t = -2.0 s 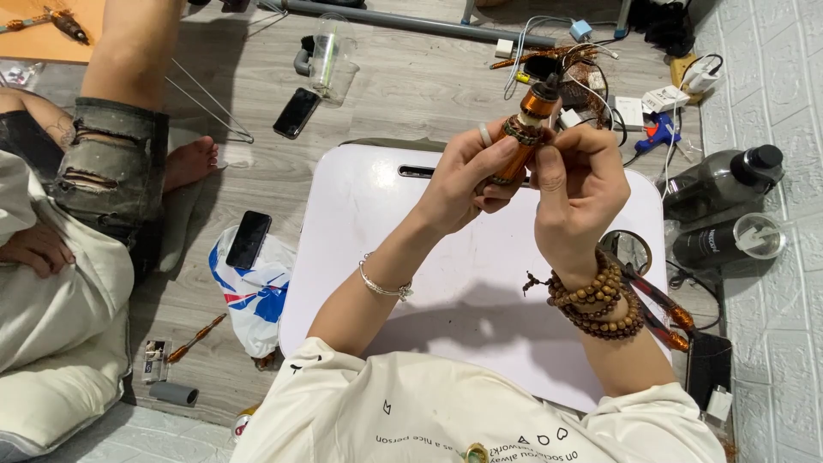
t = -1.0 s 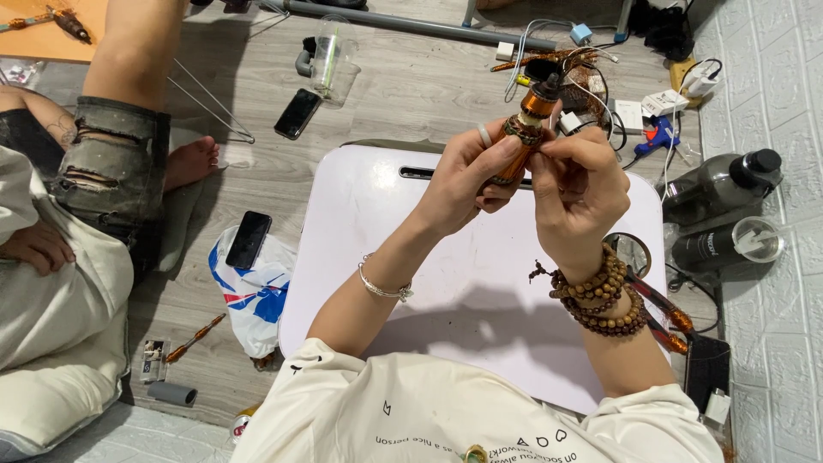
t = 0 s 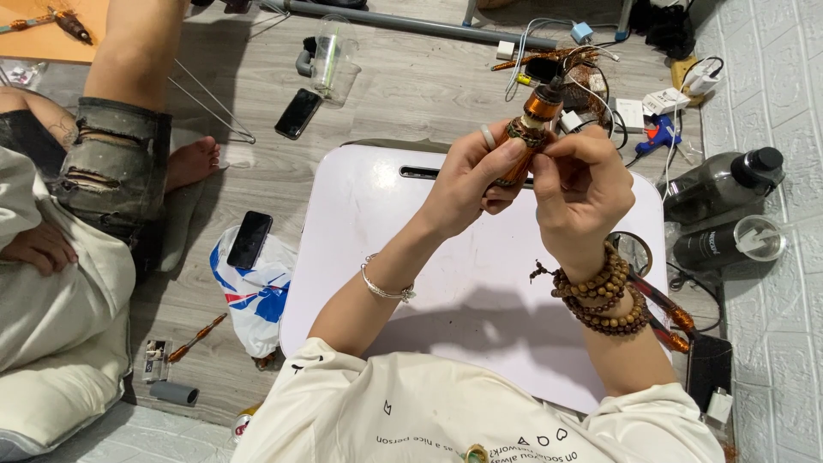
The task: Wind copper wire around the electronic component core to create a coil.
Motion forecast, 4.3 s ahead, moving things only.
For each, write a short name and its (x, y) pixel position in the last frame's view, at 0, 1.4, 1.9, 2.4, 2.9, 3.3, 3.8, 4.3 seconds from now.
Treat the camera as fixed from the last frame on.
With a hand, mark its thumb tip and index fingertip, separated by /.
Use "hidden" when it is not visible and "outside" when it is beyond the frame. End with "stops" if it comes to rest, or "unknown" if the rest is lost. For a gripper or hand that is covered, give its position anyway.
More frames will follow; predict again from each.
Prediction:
copper-wound motor armature core: (526, 135) (528, 136) (528, 139) (527, 141) (529, 133) (528, 119) stops
left hand: (519, 145)/(541, 148) (519, 143)/(543, 147) (518, 143)/(546, 149) (504, 130)/(544, 153) (509, 120)/(529, 150) (505, 106)/(525, 118) (516, 119)/(521, 110) (508, 113)/(521, 112)
right hand: (543, 151)/(549, 152) (545, 149)/(551, 151) (547, 151)/(554, 158) (548, 150)/(554, 152) (547, 141)/(550, 128) (536, 128)/(541, 108) (531, 131)/(540, 110) (537, 135)/(543, 134)

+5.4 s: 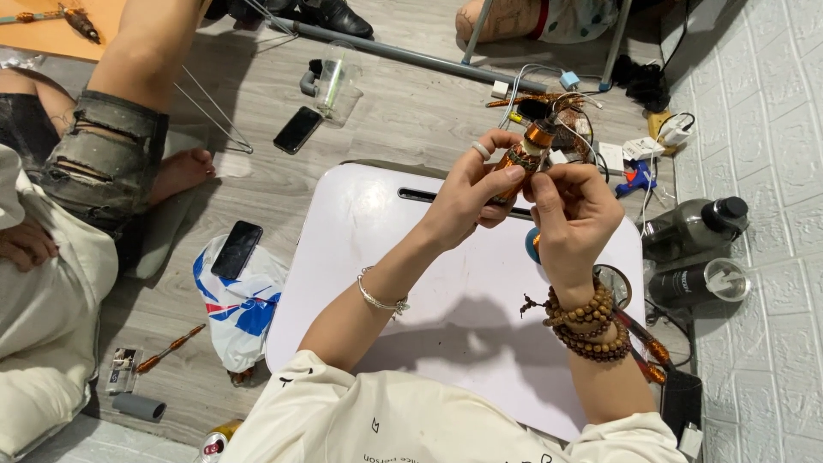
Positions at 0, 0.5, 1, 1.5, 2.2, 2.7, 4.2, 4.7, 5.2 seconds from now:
left hand: (518, 169)/(525, 149) (513, 168)/(526, 150) (511, 160)/(534, 144) (520, 167)/(541, 153) (509, 167)/(533, 154) (512, 164)/(537, 152) (513, 179)/(527, 144) (522, 170)/(541, 133) (510, 177)/(527, 142)

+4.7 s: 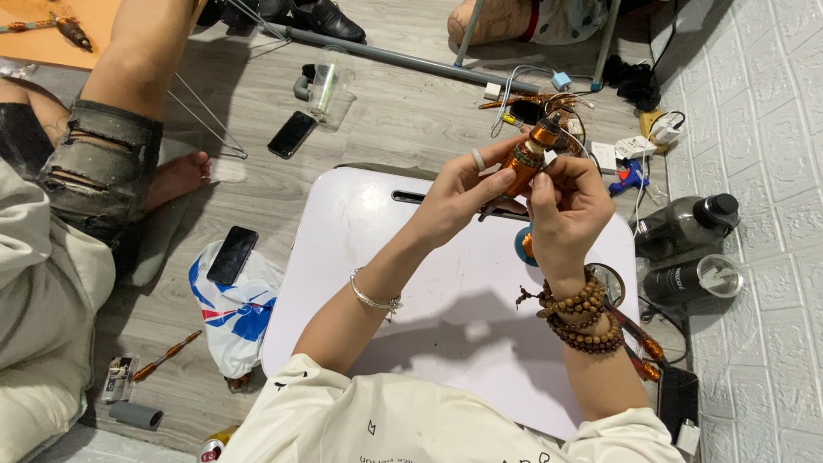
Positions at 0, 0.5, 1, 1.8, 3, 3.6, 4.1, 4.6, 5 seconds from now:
copper-wound motor armature core: (527, 158) (517, 160) (516, 162) (515, 157) (513, 160) (512, 159) (509, 162) (502, 160) (448, 211)
left hand: (516, 173)/(534, 136) (505, 179)/(521, 144) (507, 172)/(528, 145) (512, 174)/(521, 146) (504, 165)/(525, 149) (511, 170)/(517, 140) (497, 156)/(519, 140) (499, 169)/(511, 152) (446, 208)/(456, 206)
right hand: (544, 172)/(543, 174) (530, 171)/(532, 175) (530, 173)/(533, 174) (532, 173)/(537, 172) (527, 171)/(529, 171) (530, 171)/(529, 171) (521, 168)/(521, 170) (515, 178)/(516, 176) (686, 250)/(694, 232)

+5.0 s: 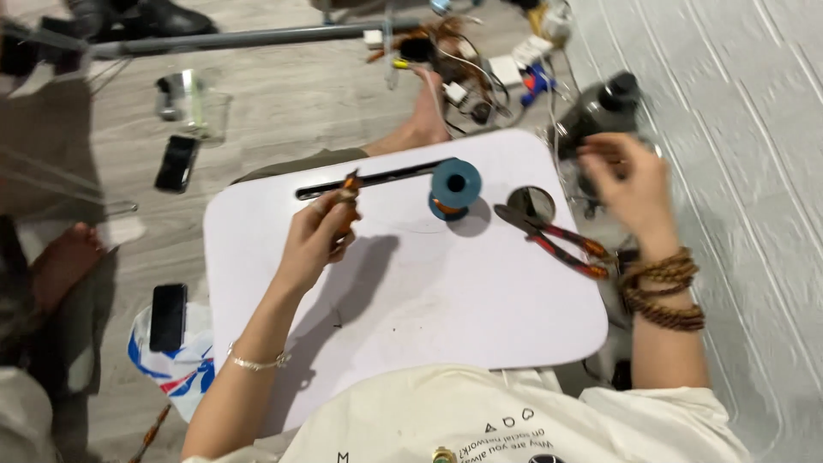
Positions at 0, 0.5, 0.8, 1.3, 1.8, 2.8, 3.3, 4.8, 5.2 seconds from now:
copper-wound motor armature core: (346, 206) (354, 222) (353, 222) (354, 223) (358, 219) (358, 219) (359, 220) (354, 224) (354, 225)
black smartphone: (629, 266) (642, 268) (641, 265) (622, 278) (629, 275) (633, 277) (630, 279) (620, 287) (604, 311)
left hand: (341, 205)/(353, 196) (353, 219)/(364, 213) (350, 217)/(362, 212) (354, 217)/(365, 213) (357, 214)/(367, 226) (360, 211)/(366, 227) (360, 211)/(371, 222) (355, 219)/(364, 226) (356, 219)/(362, 230)
right hand: (586, 158)/(588, 137) (615, 280)/(654, 269) (619, 278)/(658, 271) (603, 281)/(634, 277) (625, 276)/(643, 271) (633, 279)/(644, 276) (627, 278)/(645, 277) (620, 265)/(637, 270) (655, 254)/(662, 252)

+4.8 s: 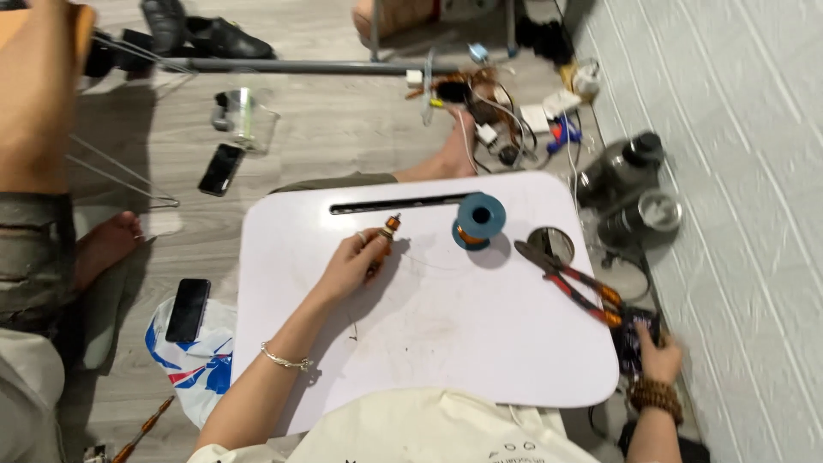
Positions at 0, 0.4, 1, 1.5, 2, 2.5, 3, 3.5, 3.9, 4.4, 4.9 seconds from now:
black smartphone: (640, 337) (626, 354) stops
right hand: (637, 324)/(655, 332) (675, 318)/(683, 317) (477, 227)/(481, 214) (483, 222)/(483, 200) (597, 186)/(592, 94) (572, 160)/(458, 73) (540, 148)/(445, 76) (538, 148)/(446, 77) (557, 149)/(455, 72) (559, 158)/(447, 91) (589, 174)/(466, 92)

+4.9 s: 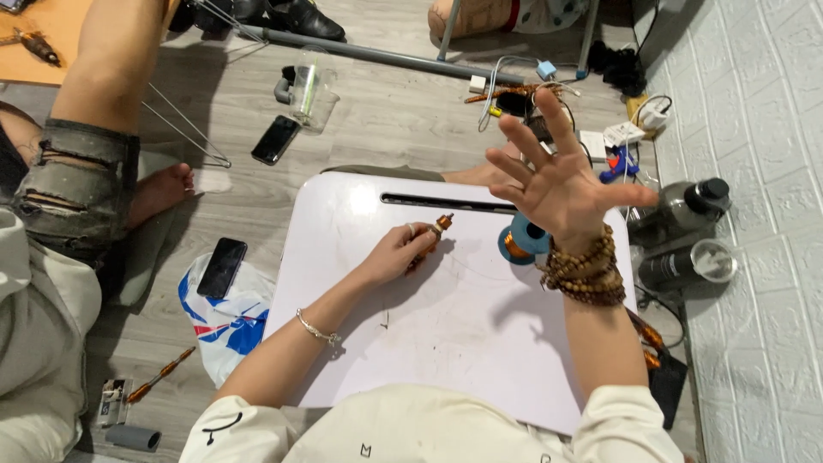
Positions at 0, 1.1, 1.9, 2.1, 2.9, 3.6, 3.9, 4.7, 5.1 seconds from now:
right hand: (659, 200)/(542, 96) (562, 265)/(453, 200) (411, 255)/(446, 177) (436, 190)/(543, 85) (619, 82)/(623, 44) (712, 138)/(690, 87) (470, 312)/(446, 278) (397, 366)/(390, 343) (401, 359)/(385, 338)

